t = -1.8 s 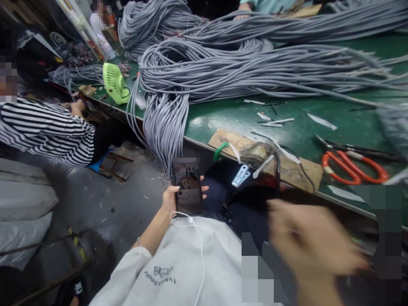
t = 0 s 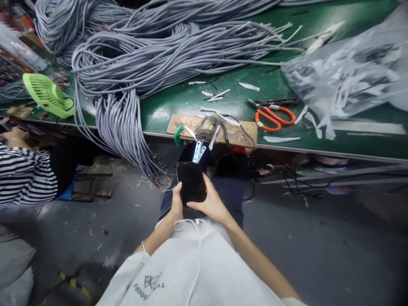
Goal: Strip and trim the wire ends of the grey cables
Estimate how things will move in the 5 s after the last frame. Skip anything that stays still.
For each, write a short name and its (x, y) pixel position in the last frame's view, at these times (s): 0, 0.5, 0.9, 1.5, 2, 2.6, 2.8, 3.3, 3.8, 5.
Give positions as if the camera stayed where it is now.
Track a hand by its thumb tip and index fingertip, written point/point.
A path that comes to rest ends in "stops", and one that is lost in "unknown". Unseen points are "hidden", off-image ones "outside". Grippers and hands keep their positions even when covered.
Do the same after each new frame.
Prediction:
black smartphone: (191, 185) (196, 189) (199, 189) (201, 191) (203, 191) (202, 187) (202, 186) (204, 184) (208, 181) (201, 176)
left hand: (182, 181)/(190, 179) (183, 177)/(196, 175) (187, 177)/(197, 177) (190, 180)/(198, 180) (190, 177)/(202, 180) (189, 175)/(200, 179) (189, 175)/(200, 179) (191, 172)/(203, 175) (197, 168)/(207, 171) (190, 172)/(196, 168)
right hand: (189, 203)/(198, 170) (200, 195)/(202, 175) (204, 186)/(207, 170) (200, 187)/(196, 178) (221, 176)/(219, 167) (214, 190)/(217, 177) (212, 192)/(217, 177) (215, 184)/(223, 169) (219, 177)/(226, 165) (203, 184)/(210, 169)

